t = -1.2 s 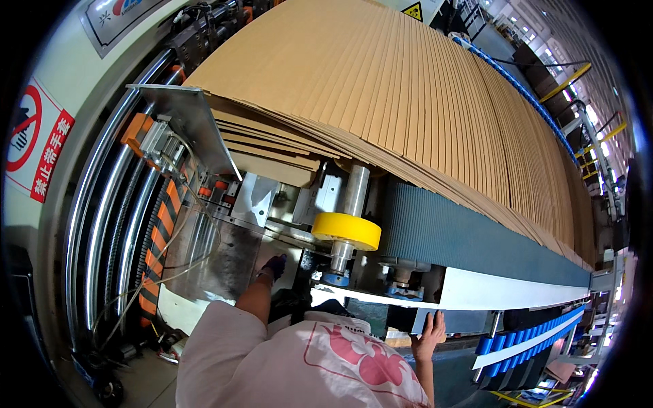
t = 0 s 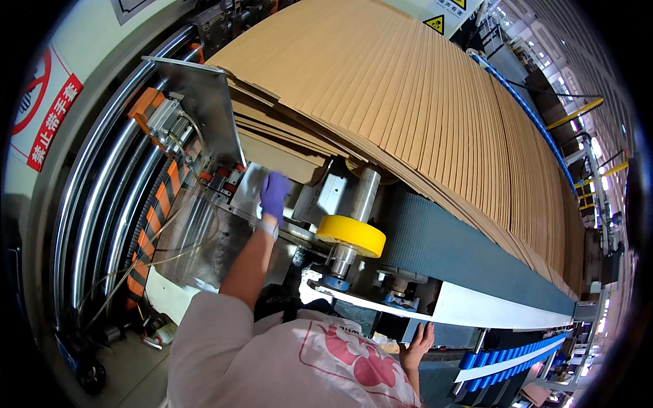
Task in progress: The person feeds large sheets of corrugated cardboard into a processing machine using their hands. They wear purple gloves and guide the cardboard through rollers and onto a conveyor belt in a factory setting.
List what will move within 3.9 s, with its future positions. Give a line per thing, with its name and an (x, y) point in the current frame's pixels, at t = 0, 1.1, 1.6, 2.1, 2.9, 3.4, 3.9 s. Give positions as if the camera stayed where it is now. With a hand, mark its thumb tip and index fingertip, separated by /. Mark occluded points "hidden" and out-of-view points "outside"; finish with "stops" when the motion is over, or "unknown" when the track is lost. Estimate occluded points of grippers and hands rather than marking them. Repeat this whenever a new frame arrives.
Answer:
brown corrugated cardboard sheets: (311, 63) (311, 48) (307, 51) (314, 58) (300, 57) stops
left hand: (273, 178)/(280, 177) (286, 102)/(289, 95) (292, 105)/(295, 103) (256, 114)/(278, 125) (249, 259)/(252, 269) (276, 237)/(279, 248) (266, 256)/(264, 261)

